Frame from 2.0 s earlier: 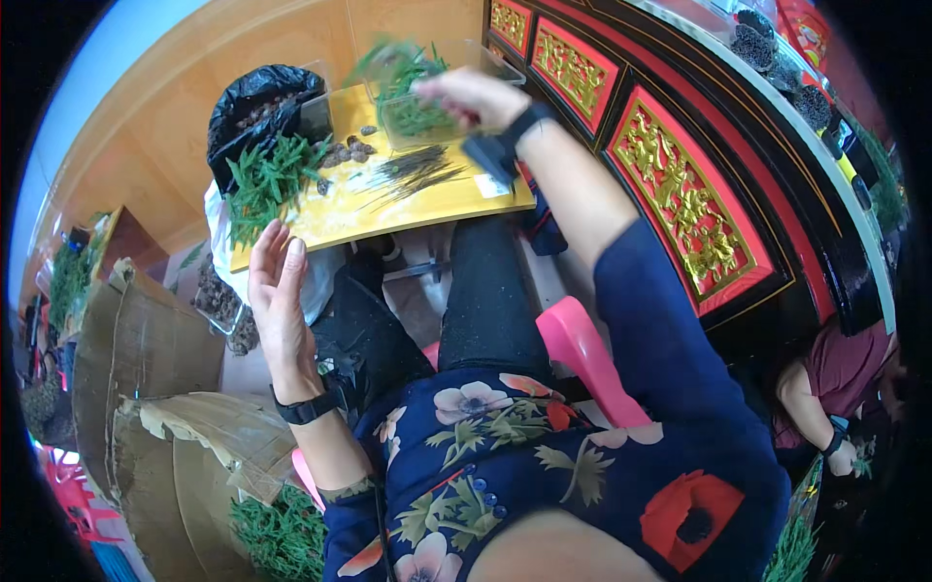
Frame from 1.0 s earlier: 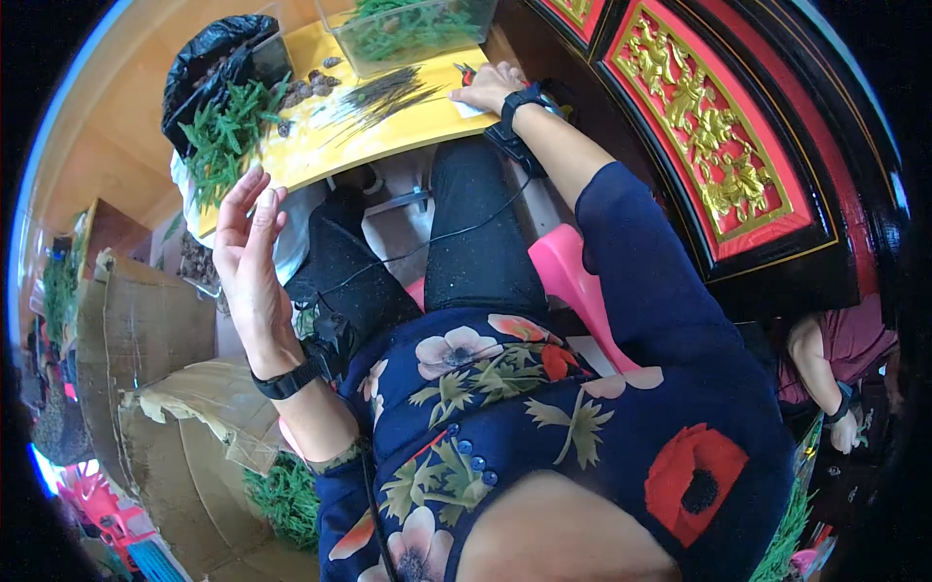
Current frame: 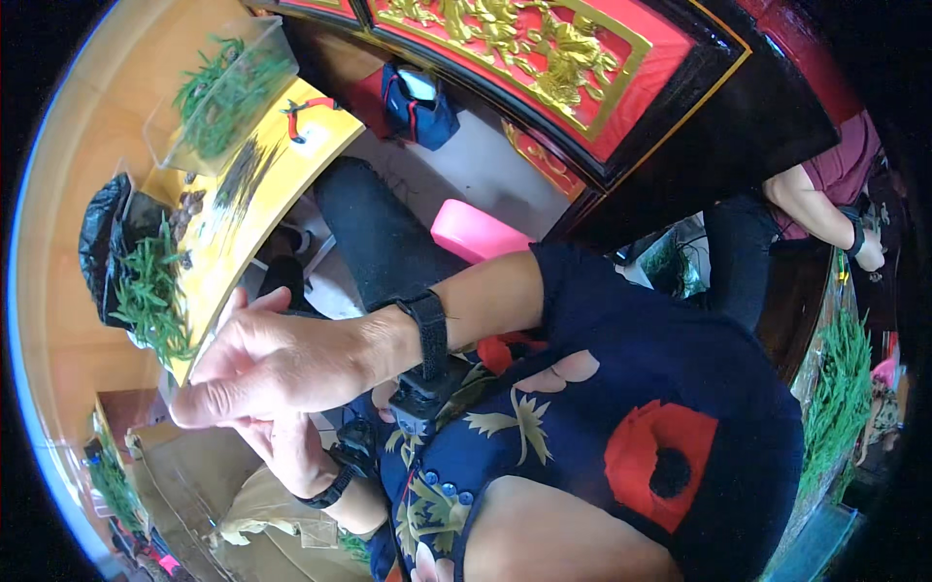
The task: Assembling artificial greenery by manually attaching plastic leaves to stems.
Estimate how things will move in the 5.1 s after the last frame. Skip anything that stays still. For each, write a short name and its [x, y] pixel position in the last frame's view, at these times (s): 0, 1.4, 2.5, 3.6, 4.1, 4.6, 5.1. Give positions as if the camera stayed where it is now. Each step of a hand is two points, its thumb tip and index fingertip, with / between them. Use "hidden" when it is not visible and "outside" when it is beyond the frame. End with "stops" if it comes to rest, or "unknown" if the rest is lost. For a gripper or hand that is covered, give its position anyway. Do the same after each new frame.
left hand: [272, 399]/[228, 348] [211, 421]/[178, 360] [199, 471]/[206, 422] [195, 440]/[230, 443] [142, 451]/[163, 458] [138, 465]/[158, 469] [142, 468]/[165, 477]
right hand: [184, 423]/[259, 432] [225, 495]/[253, 479] [268, 489]/[248, 452] [276, 471]/[268, 437] [255, 296]/[236, 263] [258, 259]/[238, 245] [264, 248]/[257, 244]

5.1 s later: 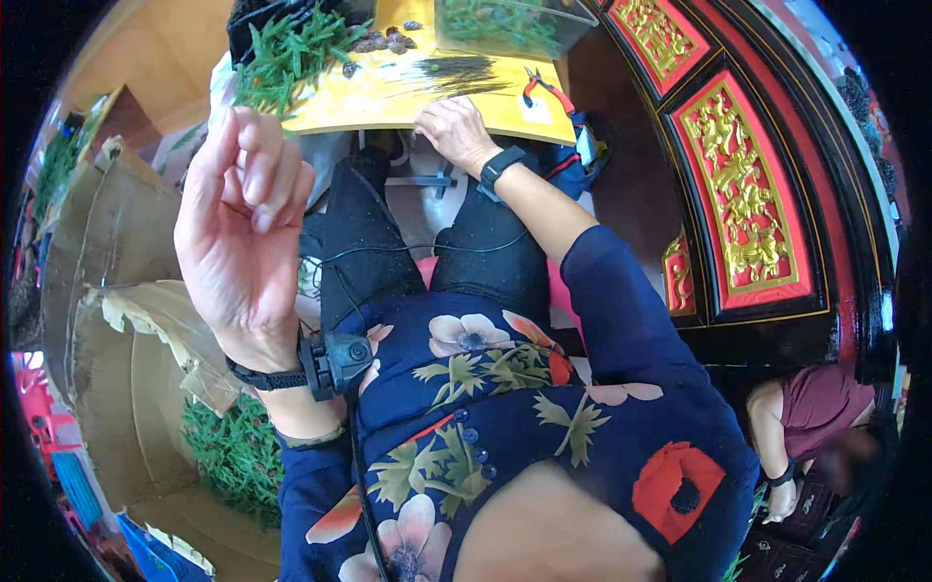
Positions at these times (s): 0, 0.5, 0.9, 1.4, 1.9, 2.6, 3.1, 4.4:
small brown pine cone: [348, 68] [348, 68] [348, 68] [348, 68] [348, 68] [337, 70] [375, 49] [424, 128]
thin dark wire: hidden hidden hidden hidden hidden [438, 113] [425, 116] [443, 138]
left hand: [223, 122]/[235, 165] [251, 117]/[260, 156] [320, 120]/[336, 131] [413, 162]/[423, 161] [388, 169]/[395, 176] [340, 80]/[323, 70] [384, 61]/[375, 46] [421, 144]/[404, 111]
right hand: [422, 131]/[422, 123] [427, 136]/[424, 133] [422, 164]/[411, 156] [424, 138]/[419, 131] [404, 151]/[403, 158] [446, 129]/[429, 137] [444, 131]/[433, 134] [465, 152]/[468, 142]

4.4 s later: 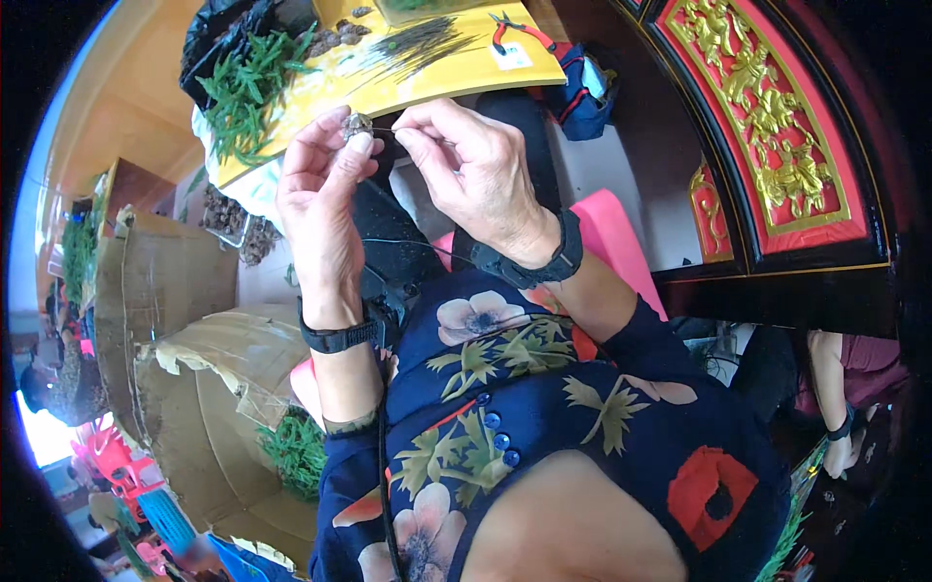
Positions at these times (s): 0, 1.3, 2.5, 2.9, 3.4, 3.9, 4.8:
small brown pine cone: [357, 128] [381, 128] [373, 141] [377, 156] [391, 169] [380, 160] [408, 168]
thin dark wire: [383, 129] [395, 127] [389, 131] [391, 139] [397, 146] [358, 138] [406, 118]
left hand: [364, 142]/[342, 114] [379, 145]/[360, 117] [332, 137]/[357, 112] [330, 151]/[368, 127] [350, 152]/[383, 140] [346, 153]/[358, 130] [395, 152]/[410, 149]
right hand: [412, 135]/[411, 123] [413, 140]/[415, 130] [419, 127]/[419, 123] [420, 129]/[419, 120] [429, 128]/[429, 119] [417, 141]/[400, 134] [404, 137]/[395, 139]

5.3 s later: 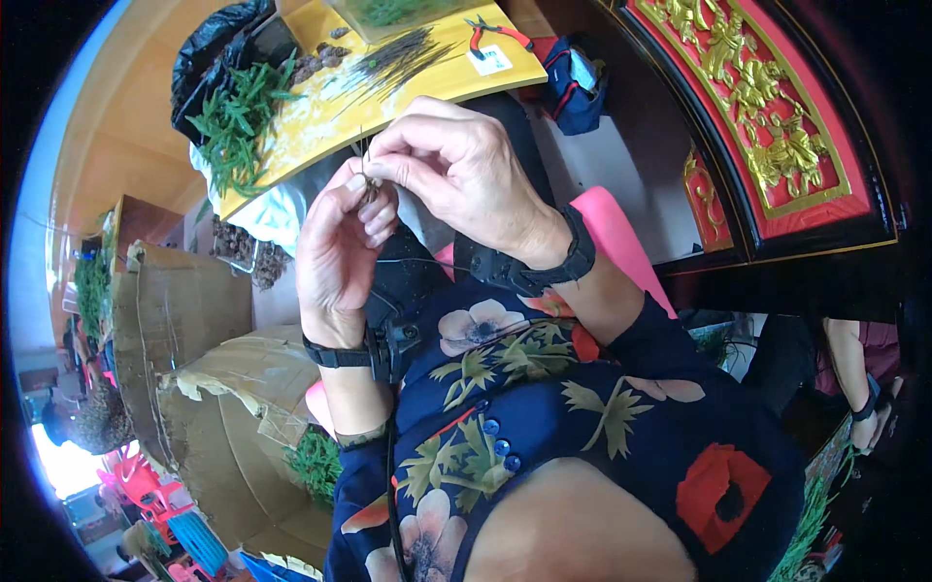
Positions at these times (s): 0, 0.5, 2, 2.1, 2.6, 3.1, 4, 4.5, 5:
small brown pine cone: [370, 186] [373, 197] [396, 183] [397, 189] [410, 201] [387, 165] [378, 180] [384, 182] [395, 154]
thin dark wire: [363, 151] [372, 183] [405, 173] [401, 179] [410, 190] [386, 149] [381, 146] [389, 142] [394, 113]
left hand: [352, 178]/[371, 177] [363, 185]/[383, 177] [386, 181]/[397, 175] [383, 182]/[403, 177] [398, 191]/[414, 184] [381, 168]/[386, 167] [395, 167]/[396, 168] [405, 172]/[399, 166] [382, 155]/[394, 148]
right hand: [385, 159]/[383, 154] [397, 166]/[377, 163] [420, 142]/[392, 123] [415, 162]/[383, 146] [425, 179]/[408, 165] [403, 152]/[400, 151] [399, 155]/[394, 157] [404, 151]/[398, 155] [411, 125]/[403, 136]

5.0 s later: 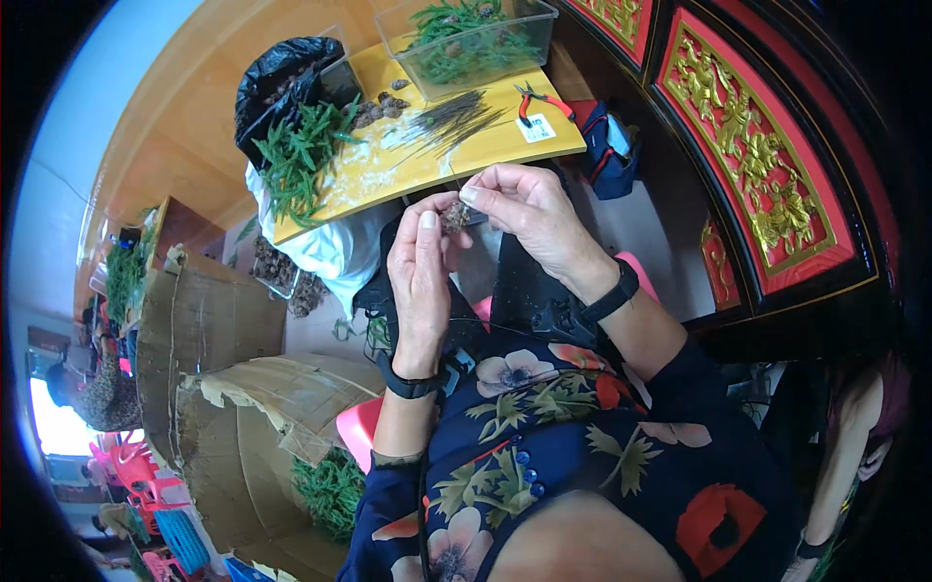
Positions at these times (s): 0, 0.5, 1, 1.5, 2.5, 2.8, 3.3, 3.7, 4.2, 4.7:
small brown pine cone: [454, 215] [457, 211] [464, 205] [470, 200] [471, 205] [470, 209] [436, 201] [436, 257] [467, 203] [430, 270]
thin dark wire: [457, 179] [465, 174] [468, 168] hidden hidden hidden hidden [448, 213] [494, 158] hidden
green plastic pine sprig: hidden hidden hidden hidden [342, 167] [353, 164] [398, 200] [404, 221] stops
left hand: [443, 215]/[453, 209] [429, 223]/[429, 247] [441, 224]/[438, 223] [326, 171]/[316, 174] [334, 180]/[318, 178] [331, 167]/[330, 168] [369, 198]/[366, 181] [387, 230]/[389, 208] [371, 223]/[364, 206] [397, 224]/[382, 202]
right hand: [471, 192]/[462, 199] [475, 187]/[470, 193] [478, 181]/[473, 187] [481, 181]/[481, 189] [482, 186]/[483, 194] [480, 190]/[481, 199] [457, 169]/[454, 173] [446, 225]/[441, 228] [489, 175]/[472, 174] [440, 237]/[434, 240]

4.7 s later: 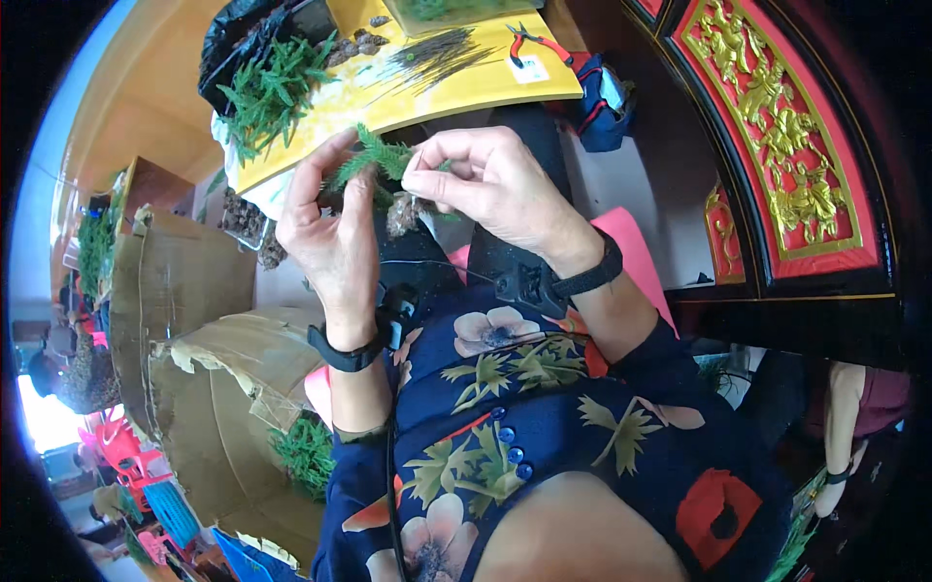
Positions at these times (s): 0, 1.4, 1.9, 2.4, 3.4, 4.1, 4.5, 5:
small brown pine cone: [402, 214] [426, 154] [425, 151] [429, 184] hidden [426, 182] stops
green plastic pine sprig: [379, 160] [397, 135] [393, 138] [406, 142] [421, 146] [410, 144] [412, 152] [398, 151]
left hand: [365, 162]/[349, 137] [346, 151]/[334, 124] [360, 153]/[356, 135] [392, 158]/[380, 141] [385, 157]/[400, 142] [374, 157]/[392, 140] [394, 161]/[394, 143] [386, 158]/[384, 143]
right hand: [415, 175]/[408, 180] [445, 131]/[434, 141] [451, 127]/[436, 127] [437, 158]/[446, 152] [440, 161]/[452, 154] [438, 164]/[422, 120] [436, 167]/[427, 122] [422, 177]/[425, 138]

